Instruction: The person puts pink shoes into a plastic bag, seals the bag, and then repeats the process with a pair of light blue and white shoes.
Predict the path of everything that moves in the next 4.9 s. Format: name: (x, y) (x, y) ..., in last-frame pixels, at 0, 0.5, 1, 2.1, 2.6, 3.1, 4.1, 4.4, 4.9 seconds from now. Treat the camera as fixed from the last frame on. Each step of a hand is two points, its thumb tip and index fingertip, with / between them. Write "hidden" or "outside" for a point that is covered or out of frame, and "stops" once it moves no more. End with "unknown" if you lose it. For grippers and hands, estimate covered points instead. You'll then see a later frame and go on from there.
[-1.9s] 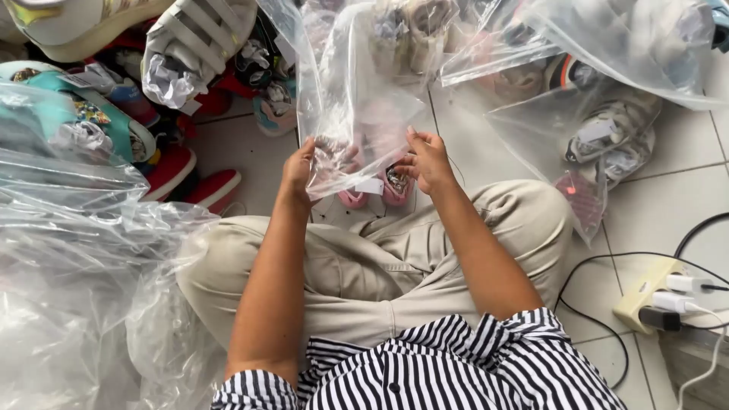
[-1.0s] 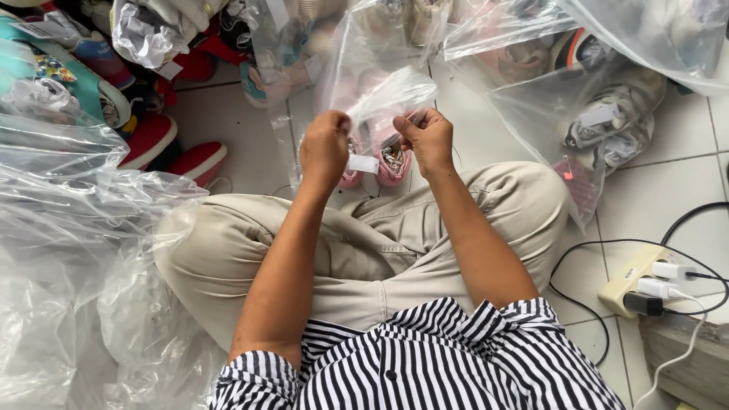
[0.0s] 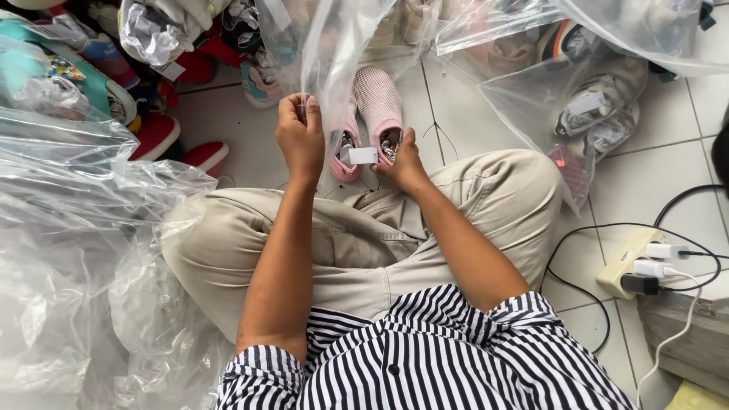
clear plastic zip bag: (336, 51) (384, 75) (400, 83) (392, 120) (380, 112) (368, 112) (372, 119) (377, 116) (371, 119)
pink mesh slip-on shoe: (380, 114) (437, 140) (465, 184) (409, 94) (398, 90) (384, 88) (391, 114) stops
pink mesh slip-on shoe: (343, 131) (343, 131) (343, 131) (343, 131) (343, 131) (343, 131) (332, 108) (337, 106) (381, 237)
left hand: (307, 101)/(306, 100) (348, 122)/(345, 114) (369, 129)/(366, 121) (361, 173)/(365, 159) (372, 153)/(362, 131) (384, 167)/(379, 147) (361, 158)/(368, 113) (357, 133)/(346, 127) (353, 133)/(344, 138)
right hand: (372, 167)/(411, 128) (457, 162)/(470, 138) (530, 230)/(527, 177) (418, 124)/(441, 101) (396, 127)/(421, 99) (403, 124)/(424, 100) (358, 188)/(360, 166) (353, 178)/(360, 164) (426, 239)/(435, 222)

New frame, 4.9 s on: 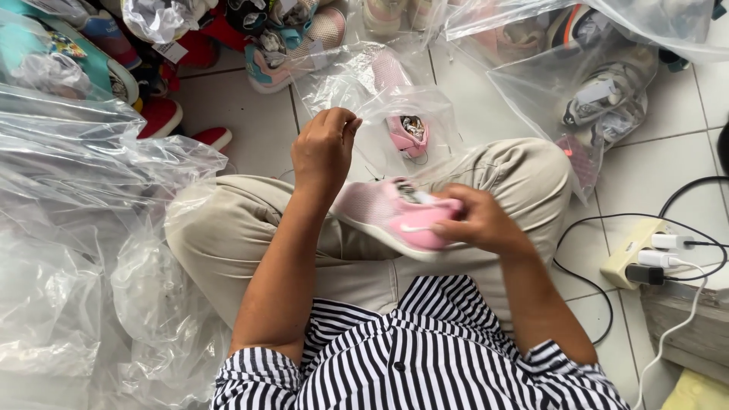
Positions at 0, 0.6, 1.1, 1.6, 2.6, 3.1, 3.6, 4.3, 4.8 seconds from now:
clear plastic zip bag: (376, 105) (374, 105) (367, 103) (387, 108) (380, 121) (400, 113) (413, 87) (378, 110) (375, 110)
pink mesh slip-on shoe: (399, 102) (399, 102) (399, 102) (399, 102) (399, 102) (399, 102) (451, 116) (399, 100) (399, 100)
pink mesh slip-on shoe: (399, 216) (489, 217) (508, 195) (357, 116) (364, 112) (364, 112) (396, 136) (357, 100) (357, 100)
left hand: (357, 119)/(349, 124) (356, 143)/(344, 156) (354, 146)/(350, 151) (395, 183)/(387, 179) (369, 200)/(366, 200) (341, 158)/(336, 149) (307, 23)/(296, 18) (309, 148)/(312, 154) (371, 116)/(371, 107)
right hand: (431, 228)/(440, 211) (565, 232)/(563, 219) (600, 229)/(597, 213) (380, 165)/(387, 154) (479, 134)/(477, 117) (505, 122)/(503, 109) outside (467, 108)/(466, 113) (446, 114)/(448, 121)

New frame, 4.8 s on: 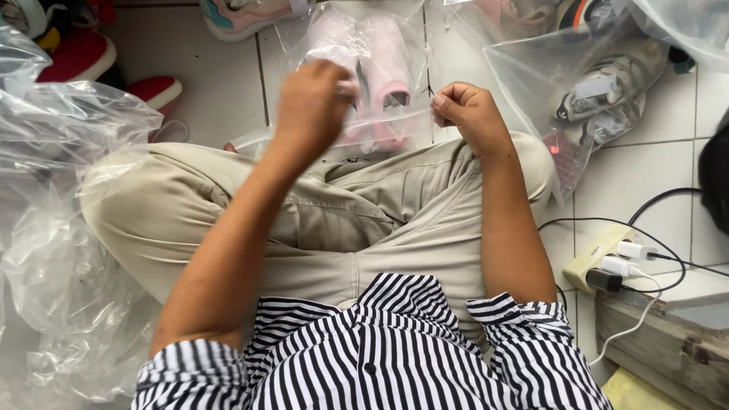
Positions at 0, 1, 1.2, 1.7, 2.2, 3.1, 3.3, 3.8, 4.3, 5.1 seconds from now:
left hand: (346, 89)/(348, 79) (413, 108)/(408, 110) (419, 114)/(414, 110) (419, 115)/(417, 116) (419, 117)/(417, 120) (421, 117)/(418, 119) (420, 115)/(416, 119) (418, 116)/(417, 120) (420, 121)/(419, 118) (406, 130)/(400, 128)
right hand: (433, 97)/(434, 105) (438, 108)/(437, 104) (438, 112)/(437, 106) (434, 121)/(434, 111) (434, 122)/(435, 114) (435, 118)/(437, 113) (435, 118)/(437, 112) (427, 127)/(428, 115) (429, 122)/(432, 117) (417, 123)/(421, 122)

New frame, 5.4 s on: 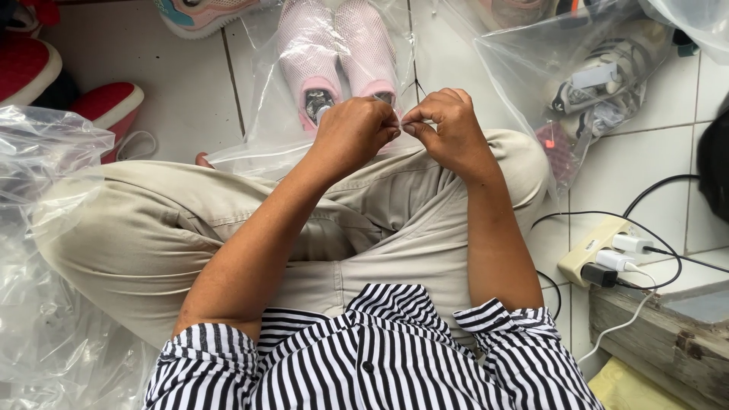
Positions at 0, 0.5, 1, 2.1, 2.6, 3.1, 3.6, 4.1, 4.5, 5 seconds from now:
left hand: (391, 134)/(386, 132) (392, 133)/(387, 132) (377, 136)/(372, 125) (367, 139)/(363, 128) (364, 137)/(359, 137) (364, 139)/(361, 138) (357, 141)/(353, 139) (356, 144)/(351, 142) (339, 147)/(338, 138) (358, 144)/(354, 138)
right hand: (402, 127)/(403, 128) (402, 127)/(404, 127) (409, 126)/(408, 124) (393, 127)/(396, 126) (378, 133)/(381, 129) (376, 132)/(381, 129) (370, 139)/(376, 133) (369, 135)/(374, 133) (369, 147)/(369, 142) (379, 145)/(377, 139)

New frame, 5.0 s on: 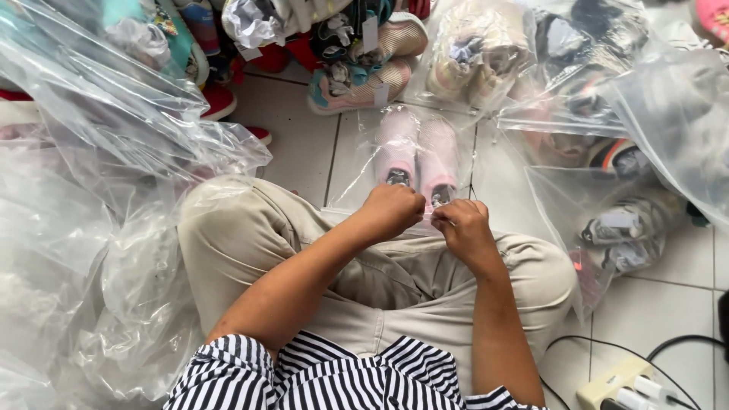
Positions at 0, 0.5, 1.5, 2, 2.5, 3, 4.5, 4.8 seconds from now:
left hand: (416, 218)/(414, 213) (412, 221)/(412, 218) (413, 221)/(413, 218) (414, 221)/(413, 219) (410, 222)/(411, 222) (415, 220)/(415, 221) (405, 208)/(405, 204) (404, 212)/(406, 208)

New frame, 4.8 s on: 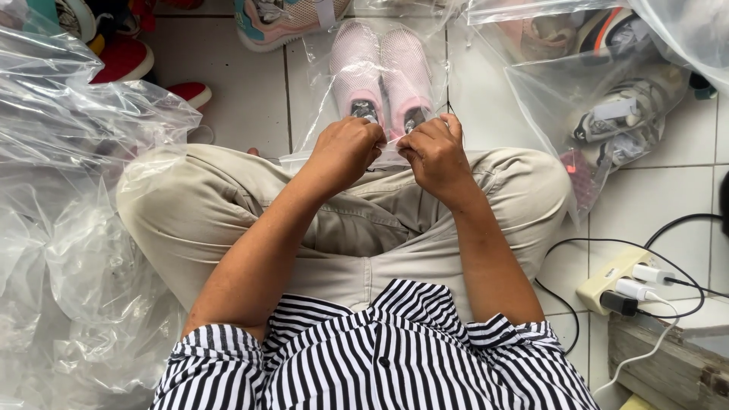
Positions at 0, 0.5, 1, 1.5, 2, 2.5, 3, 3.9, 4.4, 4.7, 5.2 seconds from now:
left hand: (373, 153)/(374, 147) (375, 153)/(375, 151) (374, 151)/(374, 149) (375, 152)/(374, 148) (375, 151)/(374, 153) (365, 152)/(363, 143) (364, 152)/(363, 148) (356, 152)/(354, 147) (357, 150)/(356, 149) (340, 149)/(341, 143) (345, 145)/(346, 149)
right hand: (397, 149)/(402, 148) (397, 148)/(405, 146) (390, 148)/(396, 146) (389, 149)/(396, 146) (388, 149)/(394, 148) (394, 145)/(399, 143) (375, 149)/(381, 146) (367, 152)/(371, 143) (368, 144)/(373, 143) (376, 141)/(380, 140) (359, 148)/(366, 145)

